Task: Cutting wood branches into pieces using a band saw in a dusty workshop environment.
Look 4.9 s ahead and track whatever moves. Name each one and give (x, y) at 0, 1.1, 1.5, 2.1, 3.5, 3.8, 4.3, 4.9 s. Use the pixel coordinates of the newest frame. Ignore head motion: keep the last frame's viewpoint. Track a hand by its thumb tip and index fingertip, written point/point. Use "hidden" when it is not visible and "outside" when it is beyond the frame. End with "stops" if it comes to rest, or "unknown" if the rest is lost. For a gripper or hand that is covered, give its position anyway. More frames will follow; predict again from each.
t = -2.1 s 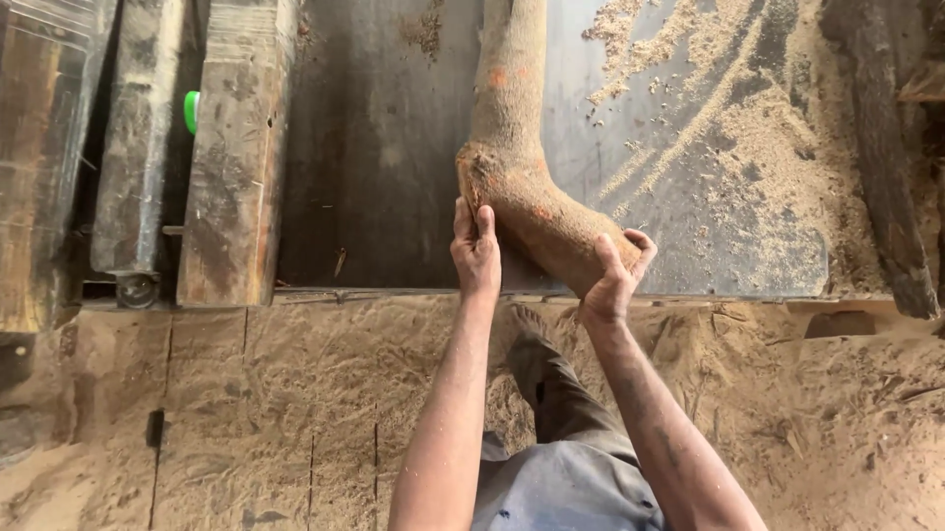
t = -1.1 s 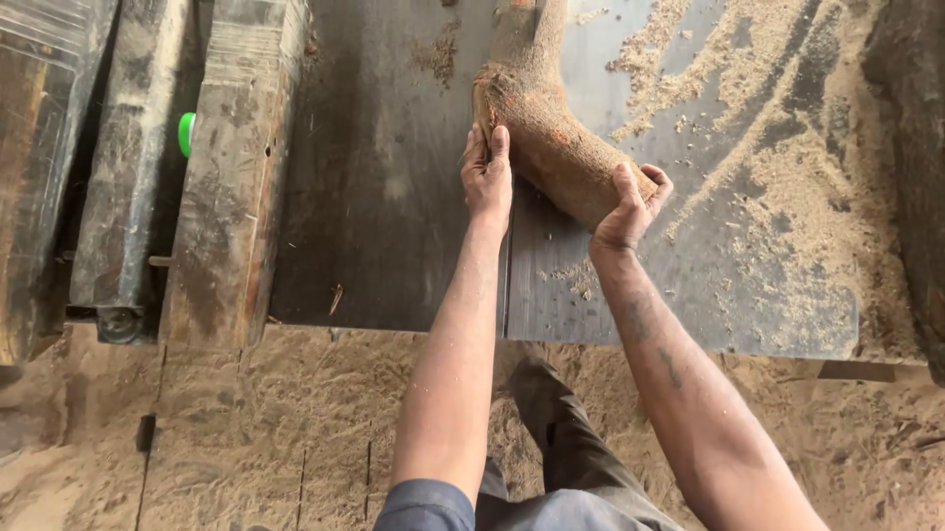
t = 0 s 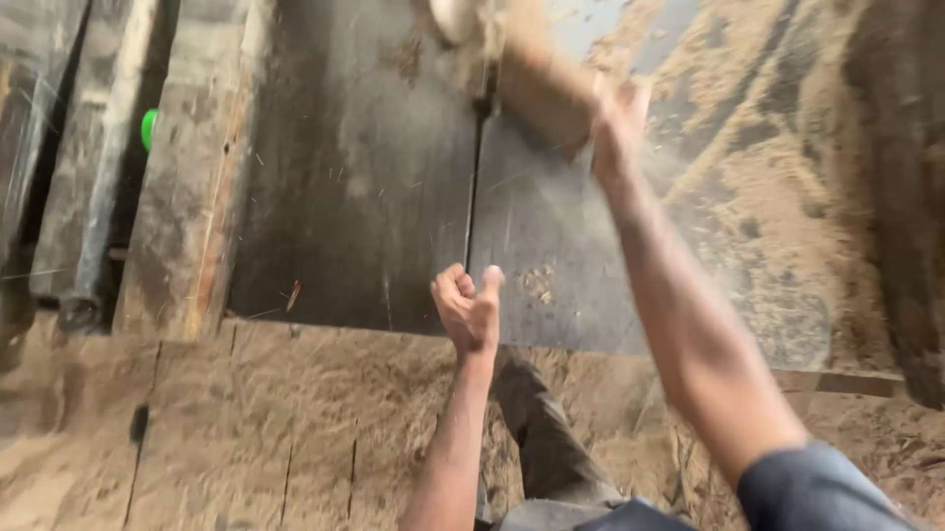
thick log with elbow end: (543, 74) (737, 68) (827, 65) stops
long smooth hooked log: hidden (527, 239) (528, 257) (508, 320) (547, 214) (536, 242) (476, 294) (484, 238)
left hand: (491, 276)/(460, 270) (356, 278)/(313, 245) (578, 529)/(566, 433) outside/(521, 454) (545, 387)/(473, 339) (527, 451)/(490, 420) (505, 515)/(497, 487) (513, 437)/(502, 424)
right hand: (597, 97)/(630, 88) (671, 358)/(697, 338) (527, 403)/(574, 400) (476, 398)/(554, 334) (491, 240)/(564, 178) (482, 295)/(543, 237) (434, 356)/(475, 294) (450, 317)/(489, 253)

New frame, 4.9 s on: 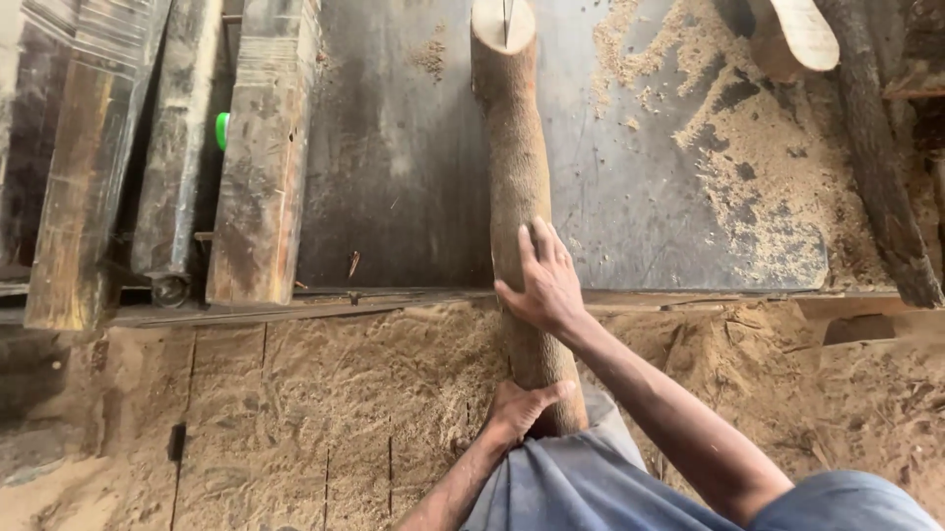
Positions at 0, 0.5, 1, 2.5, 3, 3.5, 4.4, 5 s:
long smooth hooked log: (524, 214) (529, 162) (527, 162) (536, 76) (546, 52) (554, 32) (529, 295) (511, 254)
left hand: (569, 392)/(553, 393) (568, 319)/(543, 305) (559, 289)/(508, 313) (508, 234)/(500, 221) (510, 231)/(505, 220) (507, 241)/(500, 228) (554, 458)/(533, 446) (544, 405)/(522, 394)
right hand: (500, 286)/(531, 224) (515, 280)/(570, 218) (513, 250)/(564, 196) (541, 120)/(554, 105) unknown

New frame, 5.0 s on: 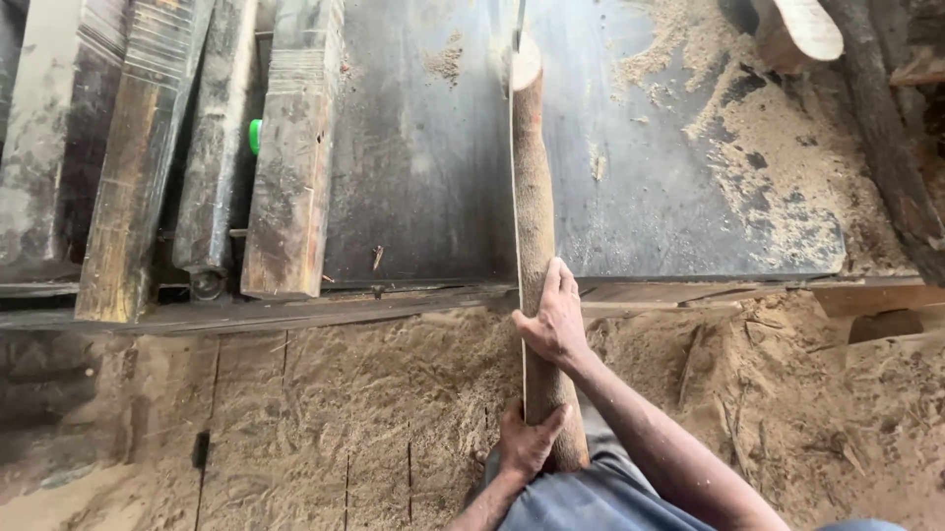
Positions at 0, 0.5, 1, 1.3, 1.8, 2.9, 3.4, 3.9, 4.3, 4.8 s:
thick log with elbow end: (797, 32) (797, 32) (797, 32) (797, 32) (797, 32) (772, 74) (650, 253) (549, 354) (526, 292) (517, 254)
long smooth hooked log: (536, 251) (530, 198) (526, 168) (535, 169) (598, 117) (601, 98) (555, 121) (555, 121) hidden hidden
left hand: (565, 411)/(542, 403) (547, 348)/(525, 341) (545, 292)/(505, 302) (544, 295)/(507, 285) (536, 271)/(506, 258) (483, 246)/(475, 252) (619, 377)/(558, 344) (589, 526)/(534, 463) (558, 439)/(503, 396) (553, 397)/(508, 368)
right hand: (518, 313)/(560, 256) (509, 258)/(550, 205) (510, 244)/(550, 192) (560, 352)/(565, 298) (542, 335)/(548, 282) (743, 152)/(776, 123) (647, 433)/(611, 385) (598, 530)/(605, 466) (583, 426)/(586, 391) (574, 392)/(577, 365)

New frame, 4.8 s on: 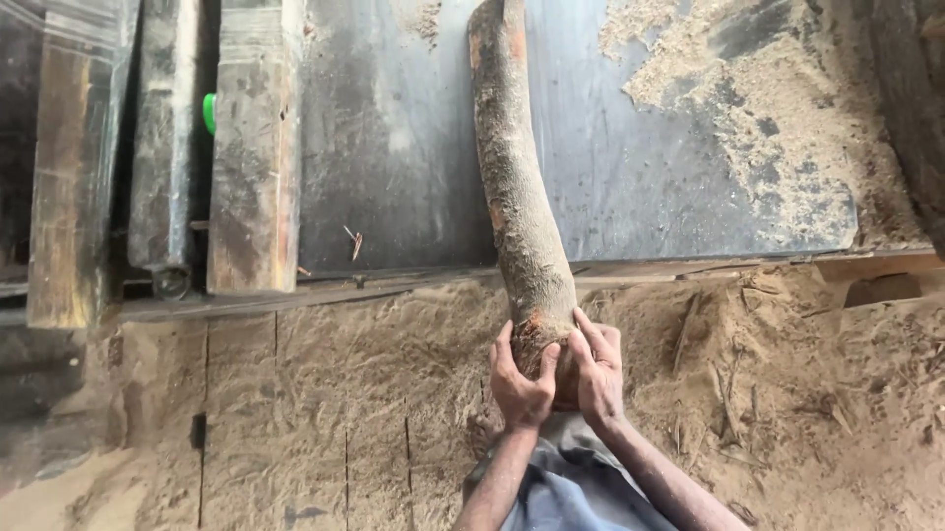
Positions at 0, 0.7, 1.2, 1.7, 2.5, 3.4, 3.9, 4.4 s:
thick log with elbow end: (517, 199) (554, 74) (531, 5) (531, 5) (531, 5) (531, 5) hidden hidden
long thin rough-barked branch: (916, 118) (916, 118) (916, 118) (840, 109) (730, 152) outside (911, 50) (728, 101)
log with gnarled knob end: outside outside outside outside outside (852, 23) (880, 33) (861, 86)
left hand: (555, 342)/(510, 317) (516, 223)/(490, 216) (453, 132)/(443, 151) unknown
right hand: (576, 337)/(578, 312) (557, 216)/(566, 201) (610, 108)/(634, 99) (807, 238)/(858, 212) (681, 313)/(712, 302) (820, 146)/(865, 96) (781, 189)/(831, 155) (820, 231)/(856, 200)

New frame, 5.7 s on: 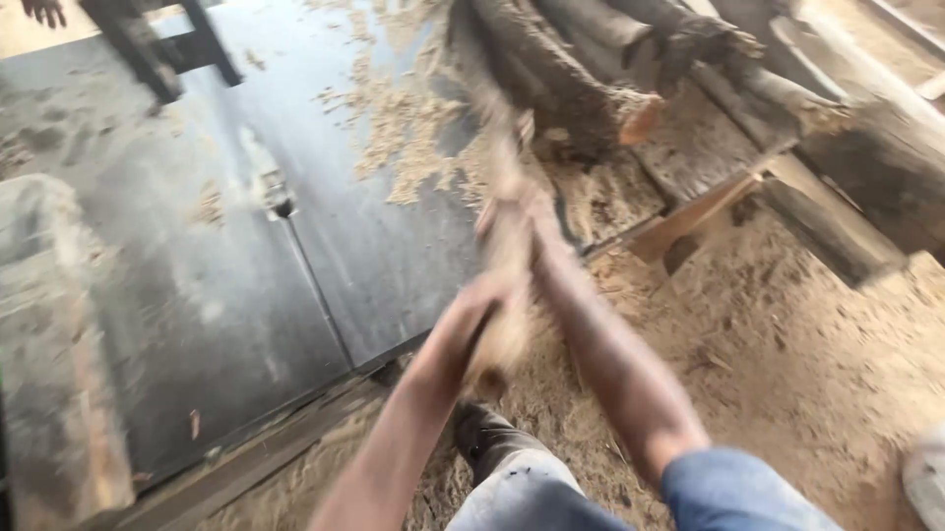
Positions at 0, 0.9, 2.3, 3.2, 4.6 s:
long thin rough-barked branch: (502, 170) (484, 136) (400, 324) (299, 302) (291, 340)
left hand: (513, 270)/(527, 255) (583, 210)/(556, 202) outside outside (328, 432)/(339, 413)
right hand: (481, 229)/(470, 239) (450, 306)/(436, 328) (383, 499)/(391, 494) (252, 378)/(258, 380) (306, 397)/(327, 347)

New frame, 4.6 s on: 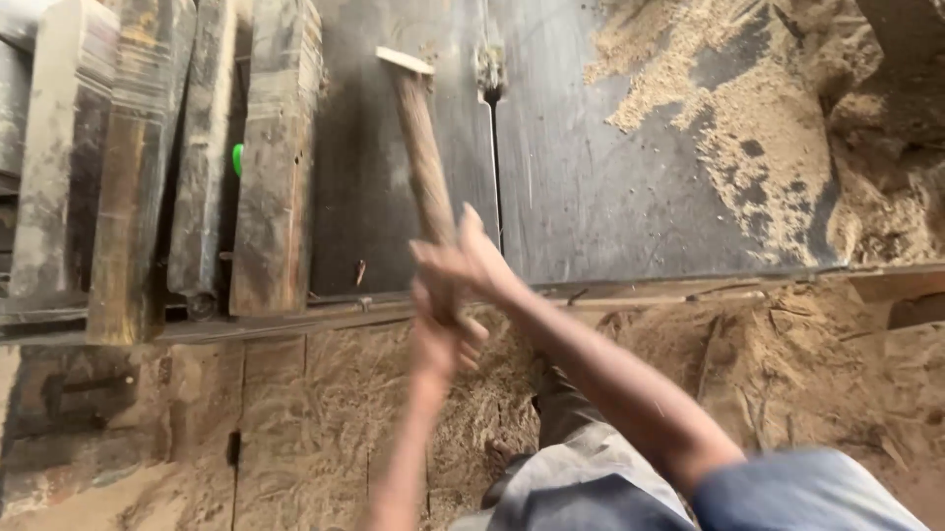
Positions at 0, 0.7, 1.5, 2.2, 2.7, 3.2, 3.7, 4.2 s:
long thin rough-barked branch: (428, 184) (510, 204) (512, 174) (505, 148) (516, 131) (523, 135) (488, 165) (500, 100)
left hand: (426, 282)/(438, 272) (556, 337)/(533, 318) (566, 295)/(514, 273) (533, 244)/(514, 242) (545, 234)/(511, 219) (498, 209)/(491, 206) (448, 239)/(446, 241) (453, 179)/(450, 189)
right hand: (418, 242)/(453, 208) (508, 301)/(556, 259) (512, 258)/(558, 223) (513, 242)/(544, 204) (519, 243)/(537, 204) (730, 141)/(727, 144) (740, 18)/outside (686, 65)/(710, 79)

